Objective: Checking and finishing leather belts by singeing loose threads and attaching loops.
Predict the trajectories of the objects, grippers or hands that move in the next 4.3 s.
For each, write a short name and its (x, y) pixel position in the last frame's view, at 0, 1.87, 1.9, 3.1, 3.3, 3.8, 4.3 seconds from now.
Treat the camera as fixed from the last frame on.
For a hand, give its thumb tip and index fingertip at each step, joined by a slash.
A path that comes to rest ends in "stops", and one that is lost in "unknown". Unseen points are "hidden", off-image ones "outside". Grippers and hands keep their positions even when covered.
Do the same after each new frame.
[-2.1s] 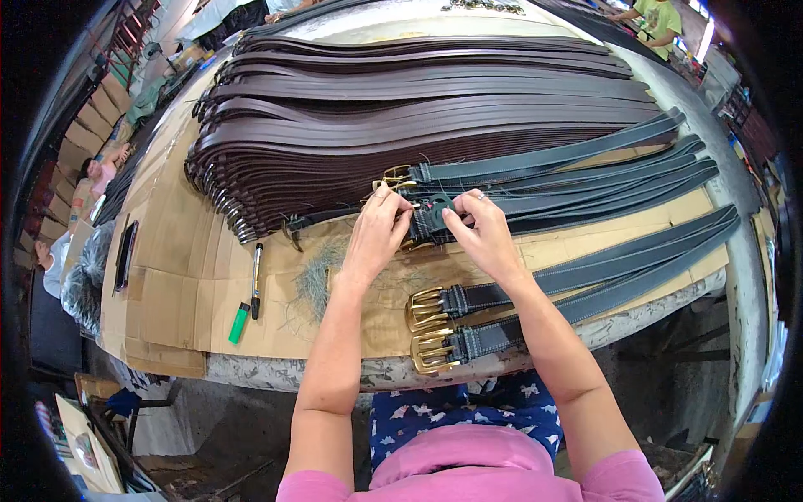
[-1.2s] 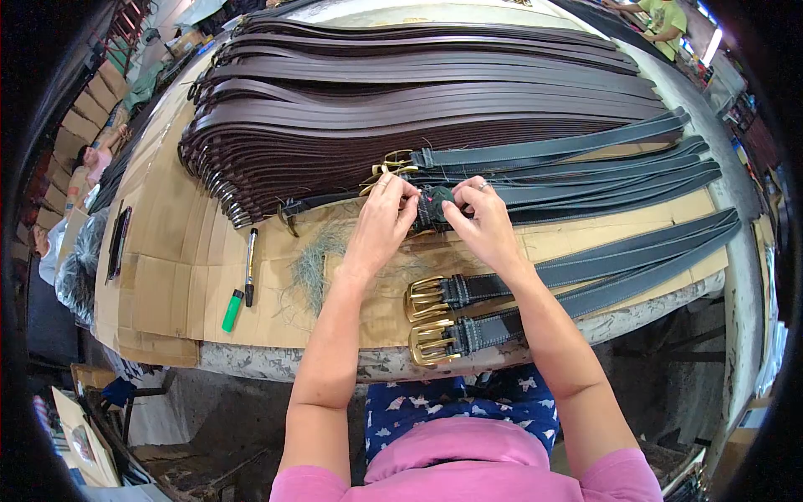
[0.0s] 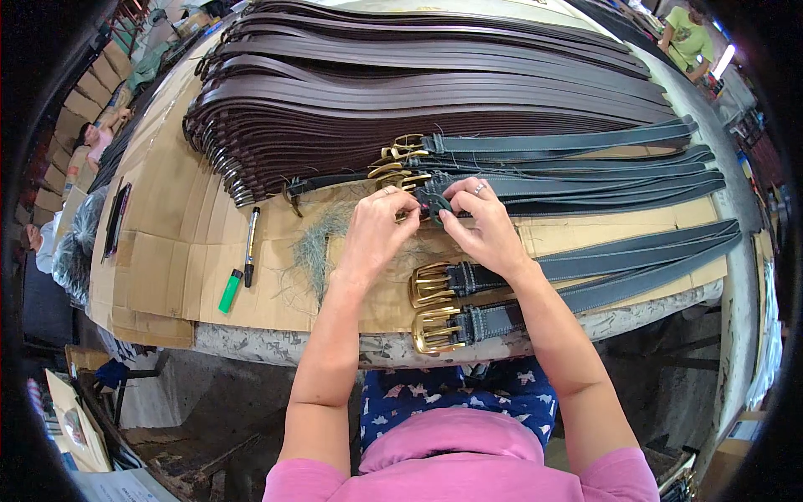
dark green thread snips: (438, 205) (459, 191) (456, 192) (452, 196) (453, 195) (463, 182) (432, 189)
gray-blue belt with brass buckle: (568, 198) (586, 198) (586, 198) (581, 200) (581, 199) (575, 198) (564, 195)
left hand: (417, 214)/(416, 207) (424, 204)/(430, 196) (425, 205)/(431, 196) (425, 204)/(431, 194) (426, 204)/(431, 195) (412, 187)/(410, 183) (416, 185)/(411, 184)
right hand: (447, 215)/(462, 216) (469, 193)/(475, 200) (466, 197)/(474, 203) (461, 206)/(475, 209) (461, 207)/(474, 209) (472, 188)/(480, 191) (442, 186)/(457, 187)

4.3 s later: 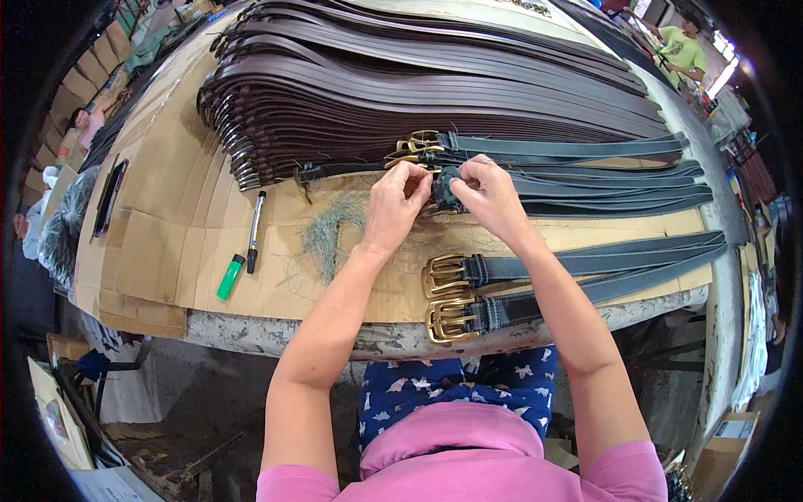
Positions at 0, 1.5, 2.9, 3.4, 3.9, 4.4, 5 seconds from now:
dark green thread snips: (445, 184) (484, 154) (455, 165) (464, 166) (459, 173) (455, 173) (445, 182)
gray-blue belt with brass buckle: (571, 197) (586, 194) (584, 199) stops
left hand: (430, 179)/(425, 178) (432, 173)/(433, 162) (427, 167)/(420, 161) (443, 165)/(438, 163) (436, 167)/(429, 167) (436, 166)/(428, 166) (430, 174)/(427, 181)
right hand: (456, 182)/(469, 184) (491, 162)/(496, 169) (464, 168)/(470, 174) (474, 167)/(477, 174) (466, 176)/(475, 183) (462, 178)/(471, 183) (452, 196)/(462, 195)

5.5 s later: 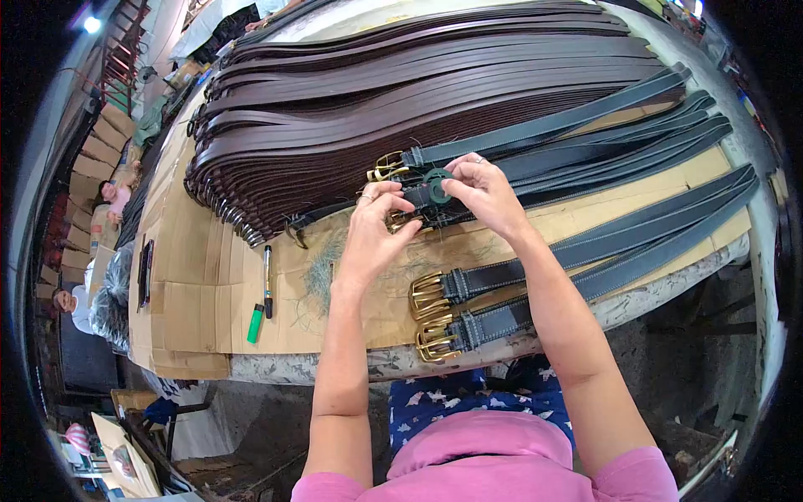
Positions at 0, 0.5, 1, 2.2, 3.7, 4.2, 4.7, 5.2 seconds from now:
dark green thread snips: (435, 186) (432, 194) (432, 197) (452, 169) hidden (671, 164) (549, 148) (493, 160)
gray-blue belt with brass buckle: (565, 178) (567, 179) (572, 179) (577, 166) (602, 237) (600, 258) (595, 253) (595, 253)
left hand: (415, 220)/(406, 210) (416, 214)/(410, 208) (411, 214)/(404, 208) (401, 212)/(393, 183) (455, 293)/(435, 255) (449, 283)/(437, 258) (401, 190)/(394, 196) (413, 237)/(405, 226)
right hand: (442, 187)/(453, 195) (442, 196)/(457, 198) (441, 201)/(456, 200) (457, 165)/(458, 175) unknown

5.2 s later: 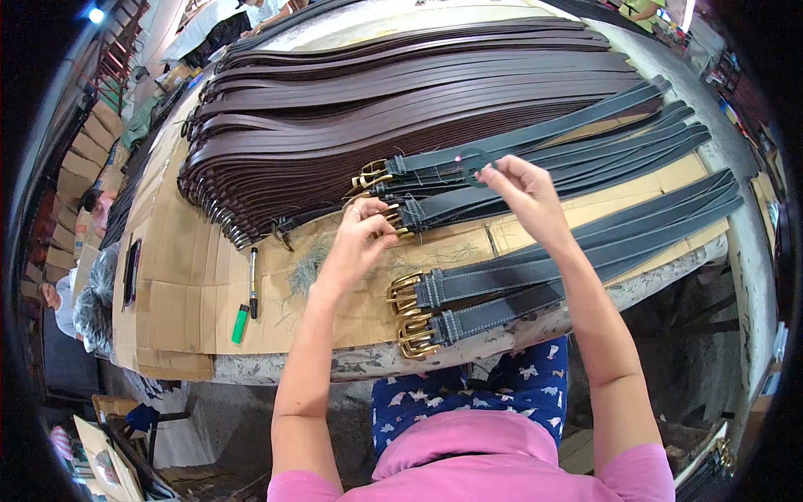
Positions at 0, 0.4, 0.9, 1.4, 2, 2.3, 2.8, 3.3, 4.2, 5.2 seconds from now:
dark green thread snips: (474, 167) (437, 184) (439, 188) (442, 188) (443, 188) (443, 187) (430, 207) (430, 209) (432, 212) (436, 214)
left hand: (397, 240)/(390, 230) (409, 205)/(404, 201) (418, 199)/(413, 200) (422, 203)/(399, 216) (424, 205)/(412, 203) (416, 201)/(407, 204) (412, 203)/(403, 210) (412, 202)/(403, 210) (412, 206)/(403, 214) (414, 214)/(410, 220)
right hand: (487, 172)/(488, 180) (444, 188)/(456, 195) (446, 192)/(458, 198) (449, 192)/(457, 201) (449, 190)/(457, 200) (450, 192)/(459, 199) (439, 212)/(452, 214) unknown

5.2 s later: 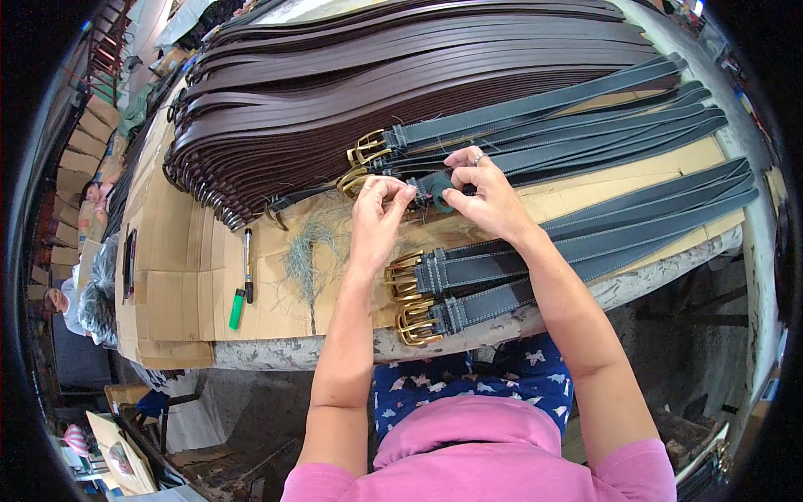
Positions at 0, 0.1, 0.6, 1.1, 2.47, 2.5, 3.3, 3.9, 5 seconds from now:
dark green thread snips: (438, 187) (438, 188) (440, 190) (440, 189) (425, 201) (425, 200) (442, 186) (433, 189) (415, 183)
gray-blue belt with brass buckle: (565, 163) (565, 164) (566, 163) (565, 163) (555, 163) (556, 163) (570, 161) (566, 163) (547, 160)
left hand: (414, 188)/(409, 193) (413, 188)/(409, 193) (391, 205)/(388, 206) (420, 216)/(406, 201) (403, 202)/(399, 201) (402, 201)/(399, 201) (416, 202)/(415, 197) (415, 201)/(418, 192) (396, 182)/(394, 182)
right hand: (449, 198)/(464, 195) (449, 199)/(464, 196) (448, 196)/(463, 196) (447, 195)/(462, 194) (436, 207)/(451, 205) (437, 206)/(452, 204) (452, 187)/(465, 189) (448, 197)/(461, 198) (426, 183)/(443, 182)

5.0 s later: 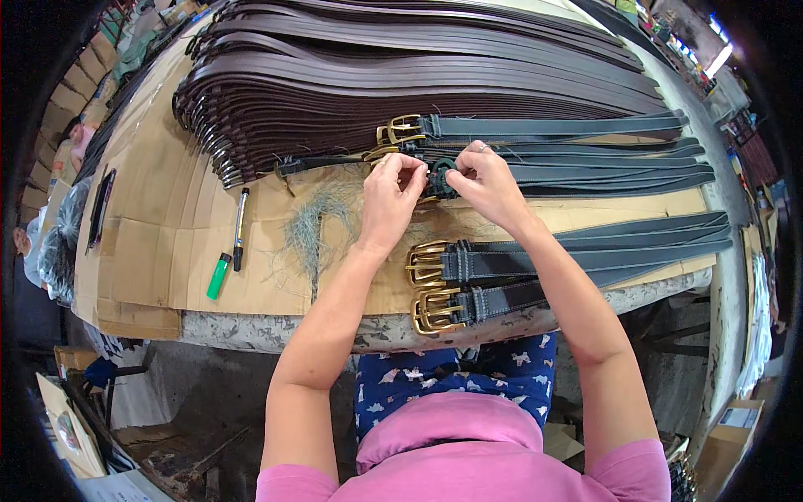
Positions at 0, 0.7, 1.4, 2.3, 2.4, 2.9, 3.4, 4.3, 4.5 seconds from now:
dark green thread snips: (440, 174) (448, 169) (488, 130) (456, 160) (452, 164) (443, 172) (470, 154) (457, 170) (468, 158)
left hand: (424, 169)/(420, 169) (424, 163)/(417, 160) (436, 171)/(423, 171) (431, 181)/(418, 175) (428, 185)/(417, 180) (424, 176)/(415, 174) (427, 168)/(428, 149) (435, 166)/(428, 161) (447, 182)/(441, 169)
right hand: (452, 176)/(467, 178) (457, 169)/(472, 174) (501, 135)/(493, 127) (469, 158)/(474, 171) (465, 162)/(471, 173) (454, 173)/(467, 177) (478, 153)/(482, 164) (468, 168)/(478, 174) (478, 158)/(485, 166)

